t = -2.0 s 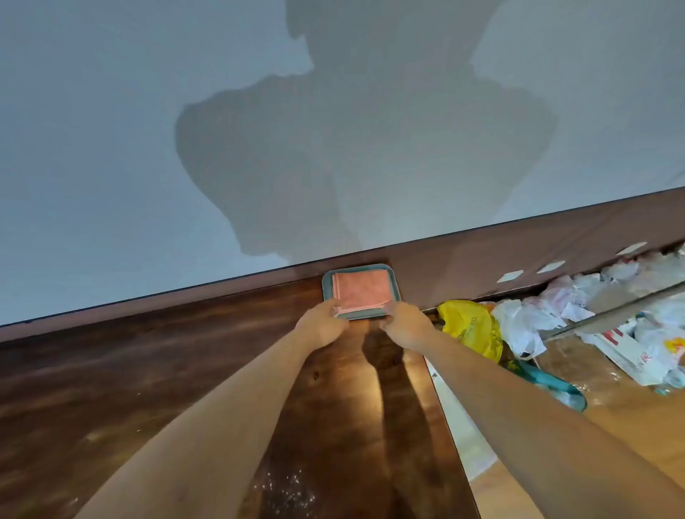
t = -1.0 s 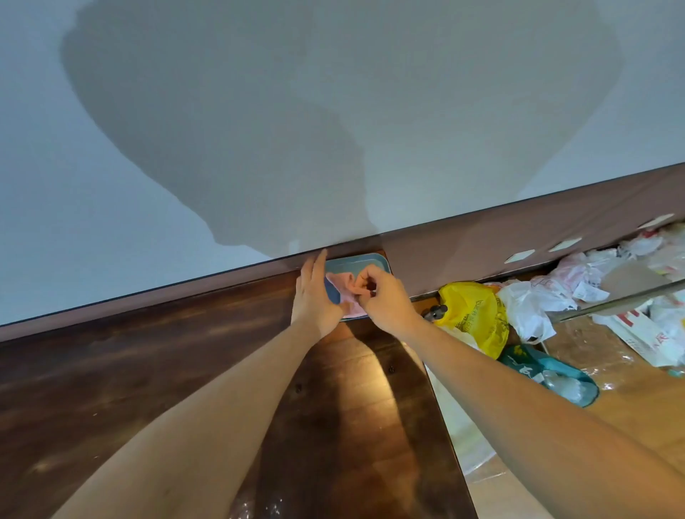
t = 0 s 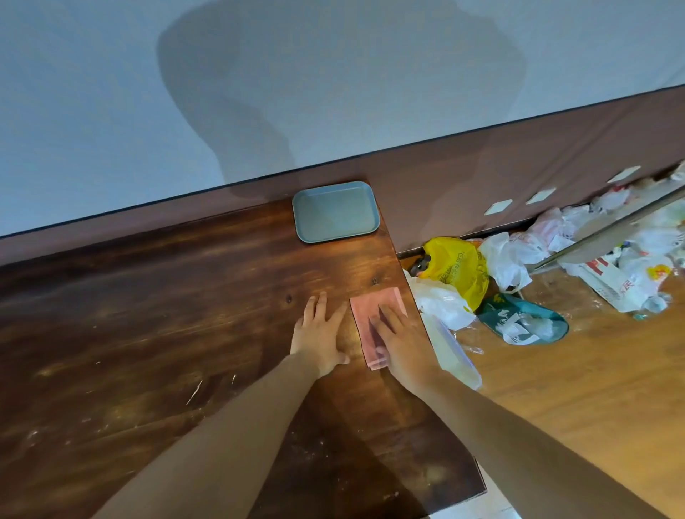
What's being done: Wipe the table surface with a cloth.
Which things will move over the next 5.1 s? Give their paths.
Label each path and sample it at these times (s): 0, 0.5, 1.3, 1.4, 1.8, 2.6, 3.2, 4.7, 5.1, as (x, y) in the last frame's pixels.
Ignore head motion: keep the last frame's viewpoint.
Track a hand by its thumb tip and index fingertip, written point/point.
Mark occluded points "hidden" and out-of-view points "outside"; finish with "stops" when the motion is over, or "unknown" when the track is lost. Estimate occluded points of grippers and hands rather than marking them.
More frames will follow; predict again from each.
pink cloth: (380, 324) (381, 319) (378, 254) (377, 251) (369, 229) (360, 199) (366, 217) (393, 299) (401, 322)
blue-gray rectangular tray: (336, 212) (336, 212) (286, 230) stops
left hand: (349, 355)/(343, 299) (346, 310)/(338, 265) (310, 264)/(285, 247) (317, 261)/(294, 241) (343, 265)/(326, 239) (342, 274)/(336, 255) (342, 284)/(337, 263) (361, 325)/(353, 297) (374, 345)/(355, 314)
right hand: (379, 351)/(374, 315) (364, 342)/(369, 298) (363, 269)/(363, 236) (362, 266)/(363, 233) (355, 251)/(354, 213) (349, 216)/(348, 184) (355, 242)/(356, 204) (380, 321)/(381, 283) (387, 346)/(385, 308)

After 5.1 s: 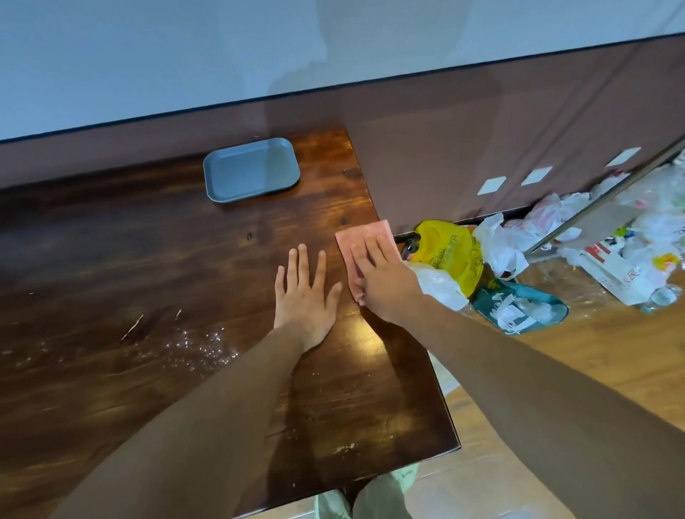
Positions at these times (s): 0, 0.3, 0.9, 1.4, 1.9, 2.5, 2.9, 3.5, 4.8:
pink cloth: (369, 258) (373, 266) (378, 267) (392, 317) (409, 375) (415, 402) (403, 365) (386, 351) (377, 334)
left hand: (337, 280)/(319, 250) (343, 287)/(324, 252) (352, 303)/(328, 265) (356, 312)/(334, 280) (364, 346)/(344, 305) (351, 353)/(324, 301) (351, 352)/(322, 301) (339, 342)/(321, 301) (332, 334)/(306, 277)
right hand: (353, 286)/(353, 246) (357, 295)/(360, 253) (362, 295)/(367, 249) (373, 349)/(373, 304) (395, 407)/(398, 352) (408, 431)/(405, 377) (391, 392)/(390, 344) (368, 382)/(369, 329) (365, 361)/(358, 317)

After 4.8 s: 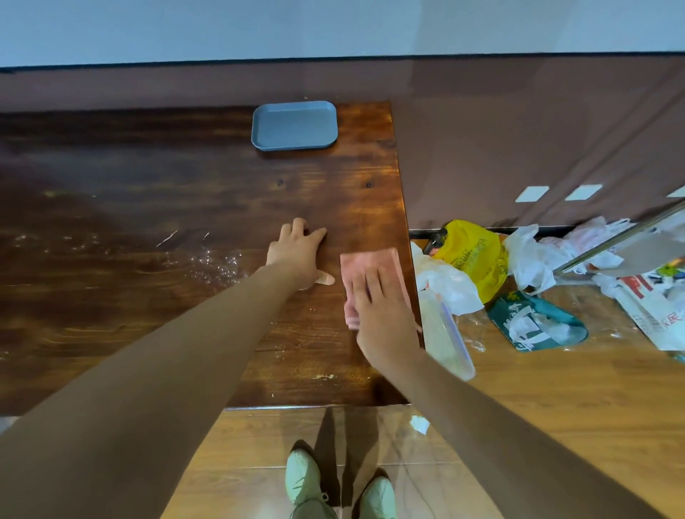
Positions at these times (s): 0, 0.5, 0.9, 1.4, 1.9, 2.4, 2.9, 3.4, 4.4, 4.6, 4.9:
pink cloth: (375, 286) (366, 234) (366, 244) (363, 238) (362, 211) (364, 158) (363, 153) (364, 151) (346, 116) (345, 126) (343, 137)
left hand: (334, 278)/(322, 224) (332, 281)/(324, 214) (330, 266)/(324, 205) (321, 237)/(320, 185) (315, 217)/(321, 171) (315, 214)/(326, 155) (318, 199)/(321, 149) (318, 198)/(322, 147) (320, 195)/(290, 125) (320, 195)/(289, 125) (322, 197)/(304, 131)
right hand: (359, 307)/(361, 267) (340, 257)/(351, 214) (342, 271)/(353, 221) (337, 265)/(350, 217) (342, 228)/(349, 190) (347, 177)/(352, 138) (344, 176)/(351, 134) (348, 174)/(349, 135) (331, 136)/(334, 100) (331, 147)/(333, 115) (326, 159)/(329, 126)

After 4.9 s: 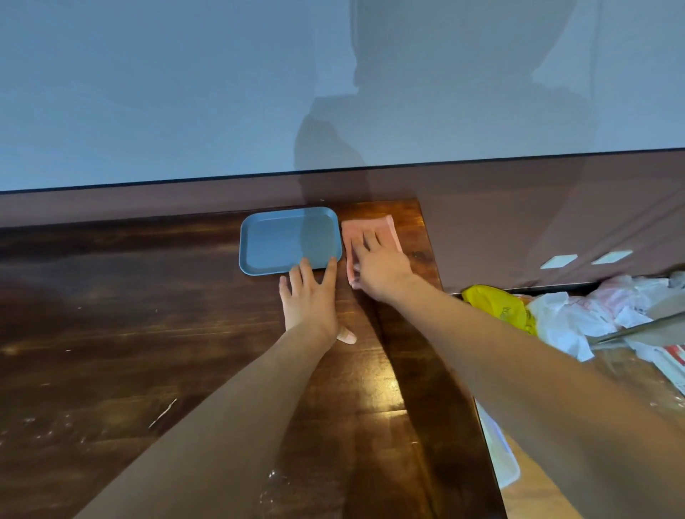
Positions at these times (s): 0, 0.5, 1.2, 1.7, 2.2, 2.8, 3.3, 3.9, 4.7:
pink cloth: (371, 249) (380, 287) (385, 324) (382, 306) (383, 304) (393, 403) (407, 477) outside outside
left hand: (356, 335)/(330, 254) (356, 350)/(333, 284) (351, 379)/(336, 303) (349, 392)/(335, 316) (346, 415)/(335, 328) (347, 430)/(341, 373) (348, 457)/(344, 402) (350, 480)/(344, 423) outside/(346, 465)
right hand: (354, 276)/(354, 235) (366, 309)/(359, 267) (366, 351)/(365, 299) (365, 331)/(363, 292) (363, 323)/(368, 280) (367, 442)/(370, 373) (372, 518)/(382, 442) outside/(392, 498) outside

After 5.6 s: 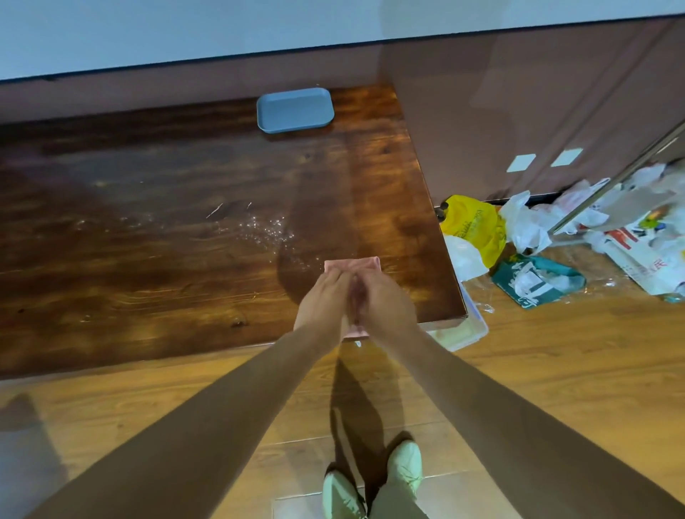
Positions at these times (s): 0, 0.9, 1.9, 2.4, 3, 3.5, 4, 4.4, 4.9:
pink cloth: (353, 295) (360, 290) (348, 217) (350, 230) (343, 204) (336, 147) (335, 157) stops
blue-gray rectangular tray: (295, 110) (295, 110) (295, 110) (295, 110) (295, 110) (295, 110) (294, 107) (336, 113) (396, 118)
left hand: (351, 301)/(359, 273) (363, 307)/(365, 260) (355, 230)/(351, 191) (357, 246)/(353, 203) (348, 217)/(346, 179) (341, 160)/(339, 124) (334, 170)/(338, 140) (339, 168)/(339, 130) (341, 167)/(338, 128)
right hand: (353, 293)/(353, 281) (392, 246)/(392, 222) (390, 252)/(387, 214) (392, 217)/(380, 191) (385, 190)/(378, 178) (379, 186)/(381, 166) (329, 122)/(324, 102) (366, 124)/(365, 121) (375, 133)/(380, 138)

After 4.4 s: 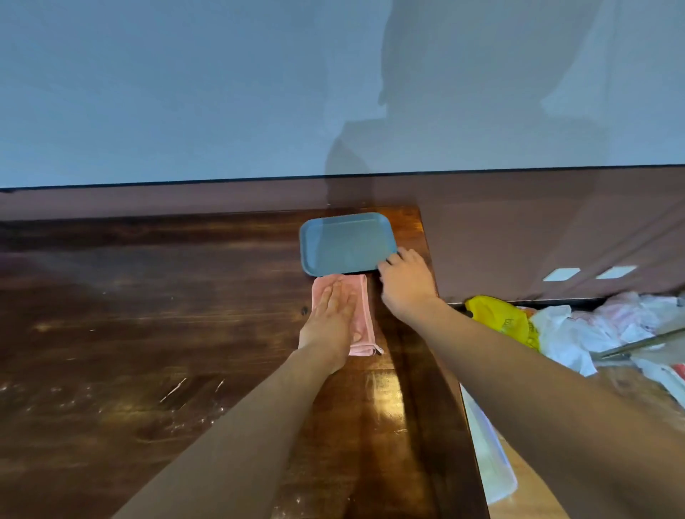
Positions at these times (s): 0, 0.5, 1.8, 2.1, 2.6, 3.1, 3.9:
pink cloth: (342, 314) (342, 309) (339, 232) (335, 253) (320, 283) (312, 287) (301, 254)
blue-gray rectangular tray: (348, 244) (421, 262) (412, 254) (405, 252) (391, 244) (378, 237) (379, 228)
left hand: (344, 330)/(348, 282) (346, 328)/(347, 277) (338, 244)/(347, 209) (331, 271)/(341, 229) (324, 306)/(324, 258) (313, 307)/(316, 258) (298, 271)/(305, 226)
right hand: (383, 276)/(383, 266) (394, 293)/(400, 293) (378, 292)/(381, 277) (377, 291)/(378, 273) (396, 297)/(384, 281) (388, 282)/(379, 269) (335, 302)/(361, 270)

